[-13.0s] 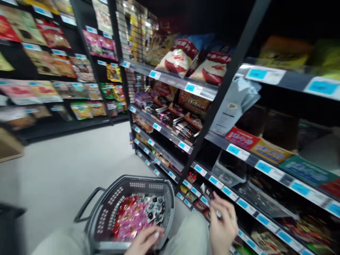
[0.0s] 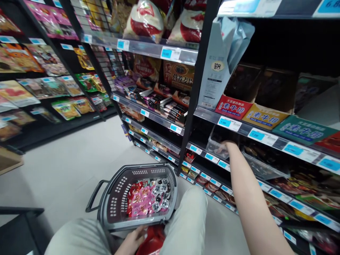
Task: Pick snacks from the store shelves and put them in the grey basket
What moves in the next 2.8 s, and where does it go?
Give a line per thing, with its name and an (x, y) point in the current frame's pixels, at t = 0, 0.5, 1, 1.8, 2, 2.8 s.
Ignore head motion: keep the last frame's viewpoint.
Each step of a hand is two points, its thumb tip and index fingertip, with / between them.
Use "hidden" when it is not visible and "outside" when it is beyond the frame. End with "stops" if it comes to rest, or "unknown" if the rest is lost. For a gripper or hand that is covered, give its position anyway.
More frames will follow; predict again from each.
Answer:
dark egg snack in clear wrapper: hidden (223, 136) (170, 204) (158, 239) (155, 239) (144, 247)
left hand: (146, 235)/(148, 227) (144, 234)/(147, 225) (155, 229)/(159, 214) (151, 254)/outside (147, 254)/outside outside

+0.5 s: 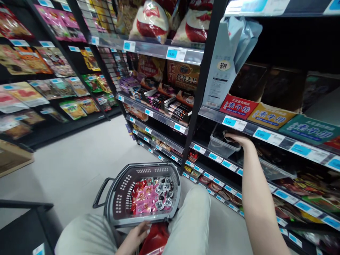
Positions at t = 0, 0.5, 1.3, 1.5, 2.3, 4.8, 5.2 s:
dark egg snack in clear wrapper: (227, 136) (176, 201) (164, 234) (162, 235) (152, 241) hidden (150, 240)
left hand: (149, 231)/(151, 223) (161, 225)/(165, 211) (158, 248)/outside (155, 248)/outside outside unknown
right hand: (225, 135)/(226, 137) (177, 202)/(183, 189) (170, 216)/(170, 229) (167, 216)/(165, 227) (154, 224)/(153, 238) unknown

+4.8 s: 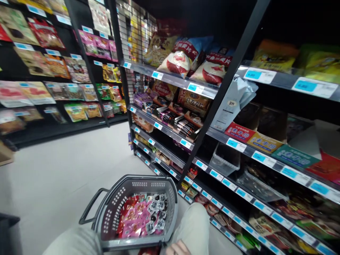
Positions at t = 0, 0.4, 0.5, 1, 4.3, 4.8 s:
dark egg snack in clear wrapper: hidden (163, 251) (162, 250) (156, 252) hidden hidden

